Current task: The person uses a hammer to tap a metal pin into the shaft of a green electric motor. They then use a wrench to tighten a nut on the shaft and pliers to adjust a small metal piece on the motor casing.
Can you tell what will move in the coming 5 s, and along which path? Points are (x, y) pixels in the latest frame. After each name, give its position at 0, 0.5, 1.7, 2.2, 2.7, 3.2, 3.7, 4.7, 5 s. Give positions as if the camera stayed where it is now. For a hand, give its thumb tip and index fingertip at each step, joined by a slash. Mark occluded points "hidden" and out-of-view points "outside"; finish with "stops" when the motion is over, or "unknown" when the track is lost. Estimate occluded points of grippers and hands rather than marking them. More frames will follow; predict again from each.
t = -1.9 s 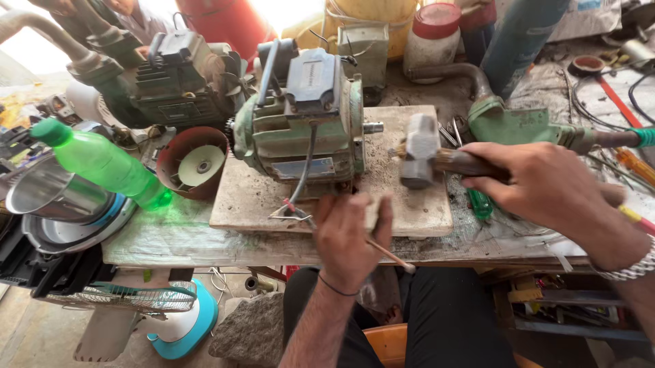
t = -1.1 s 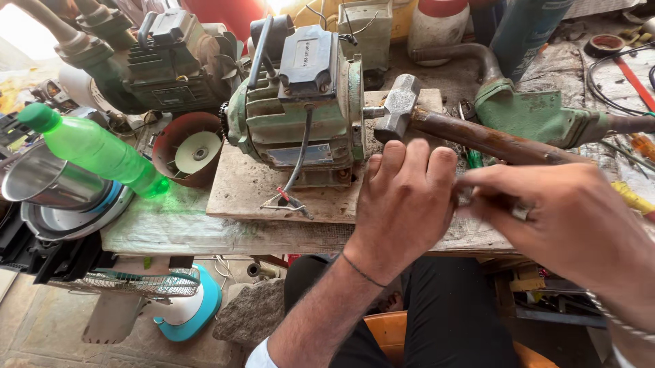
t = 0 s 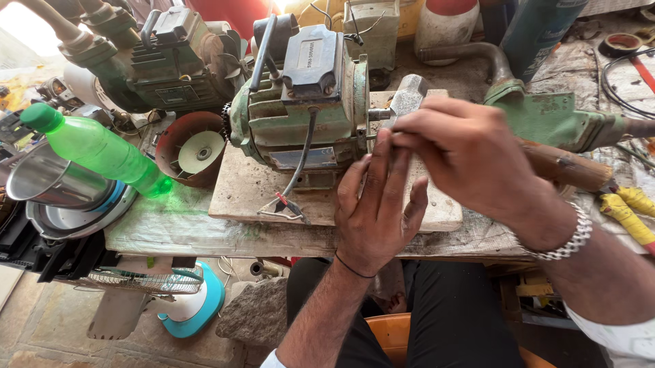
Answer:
long thin metal bolt: (389, 134) (392, 133) (375, 116) (374, 115) (376, 113) (374, 108) (374, 111) (373, 109) (370, 105)
left hand: (417, 176)/(399, 149) (374, 186)/(357, 176) (319, 143)/(251, 127) (317, 142)/(252, 127) (315, 140)/(254, 127) (343, 147)/(252, 127) (365, 146)/(253, 122) (364, 148)/(263, 121) (361, 145)/(258, 118)
right hand: (402, 139)/(398, 132) (418, 133)/(421, 120) (379, 119)/(385, 122) (377, 126)/(384, 113) (382, 116)/(388, 115) (379, 109)/(396, 131) (384, 119)/(387, 123) (380, 112)/(384, 114) (371, 106)/(385, 125)

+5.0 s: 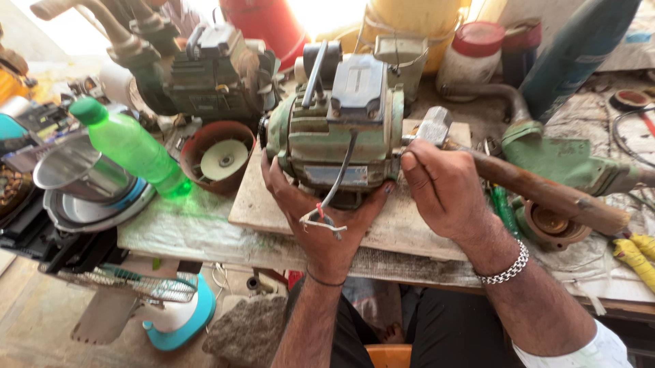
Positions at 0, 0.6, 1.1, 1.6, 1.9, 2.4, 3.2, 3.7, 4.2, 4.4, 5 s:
left hand: (387, 192)/(283, 159) (381, 187)/(269, 154) (381, 185)/(268, 149) (379, 187)/(268, 151) (380, 189)/(273, 154) (381, 186)/(266, 154) (379, 184)/(269, 153) (379, 182)/(268, 151) (383, 190)/(274, 150) (385, 189)/(275, 154) (380, 192)/(278, 146)
right hand: (402, 155)/(414, 173) (401, 163)/(401, 155) (394, 161)/(396, 151) (403, 157)/(401, 160) (411, 171)/(400, 149) (403, 158)/(407, 151) (408, 164)/(401, 148) (402, 163)/(404, 150) (472, 152)/(458, 138) (638, 138)/(620, 129) (599, 238)/(632, 216)

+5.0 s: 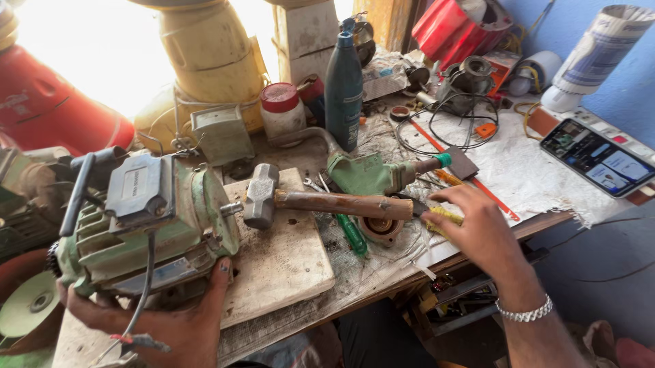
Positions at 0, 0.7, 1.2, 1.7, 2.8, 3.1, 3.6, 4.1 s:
sledge hammer with wooden handle: (312, 201) (316, 193) (298, 221) stops
small silver wrench: (315, 186) hidden hidden hidden hidden hidden hidden (262, 249)
round rusty pump flange: (381, 225) (419, 192) (384, 221) stops
left hand: (229, 267)/(62, 283) (227, 269)/(62, 304) (229, 270)/(61, 298) (224, 271)/(57, 296) (228, 272)/(70, 298) (225, 271)/(69, 297) (229, 270)/(69, 301) (231, 269)/(73, 296)
right hand: (421, 222)/(433, 195) (396, 203)/(428, 161) (392, 239)/(405, 203) (319, 176)/(321, 172) (317, 176)/(322, 177) (310, 176)/(318, 179) (299, 152)/(301, 147) (246, 223)/(238, 193)

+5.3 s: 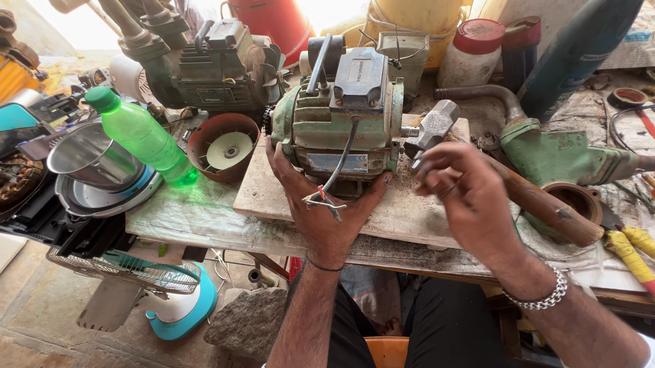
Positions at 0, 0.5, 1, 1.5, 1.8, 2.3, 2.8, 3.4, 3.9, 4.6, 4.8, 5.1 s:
small silver wrench: (422, 166) (412, 172) (405, 167) (450, 109) (429, 139) (453, 154) (431, 164) (439, 166) (401, 165) (425, 143) (414, 172) (400, 187)
right hand: (429, 180)/(422, 159) (413, 167)/(408, 158) (406, 188)/(404, 163) (438, 102)/(437, 104) (447, 129)/(442, 130) (485, 158)/(482, 144) (429, 167)/(442, 162) (450, 159)/(446, 152) (388, 192)/(400, 181) (435, 138)/(431, 141) (423, 202)/(427, 180) (385, 239)/(393, 220)

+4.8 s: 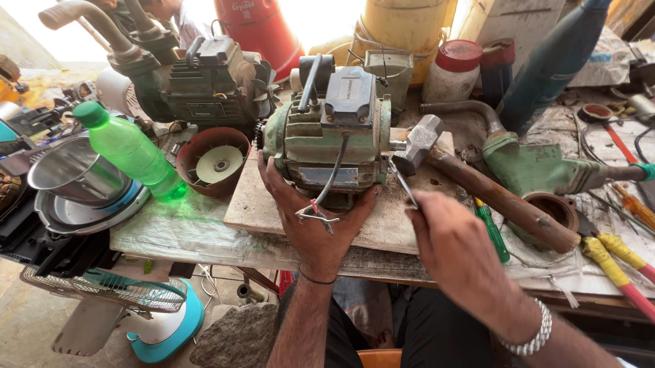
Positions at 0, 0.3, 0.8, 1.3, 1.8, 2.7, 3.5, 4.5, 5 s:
small silver wrench: (404, 185) (392, 201) (404, 139) (399, 200) (411, 145) (417, 141) (407, 155) (406, 169) (399, 156)
right hand: (414, 214)/(417, 193) (379, 252)/(387, 234) (406, 105)/(407, 103) (395, 236)/(412, 190) (404, 140)/(406, 127) (439, 124)/(435, 117) (446, 187)/(428, 166) (451, 215)/(424, 188) (401, 167)/(397, 161)

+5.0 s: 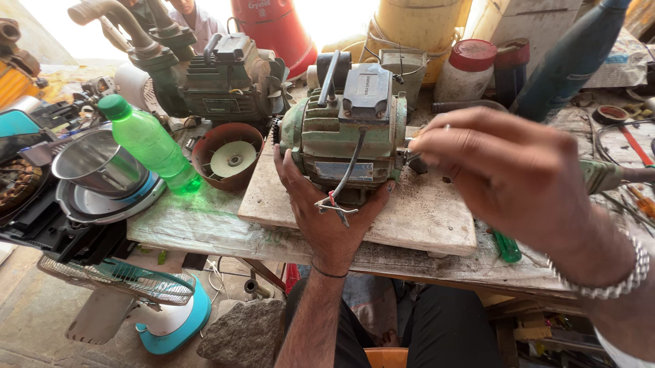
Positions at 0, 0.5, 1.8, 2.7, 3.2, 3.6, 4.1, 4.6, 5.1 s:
small silver wrench: (420, 149) (415, 133) (408, 154) (413, 157) (411, 155) (426, 123) (416, 169) (417, 128) (418, 168)
right hand: (421, 160)/(418, 154) (424, 95)/(414, 100) (425, 169)/(422, 160) (418, 187)/(423, 181) (420, 174)/(414, 177) (452, 75)/(432, 74) (413, 200)/(414, 193) (432, 86)/(417, 85) (417, 193)/(412, 188)

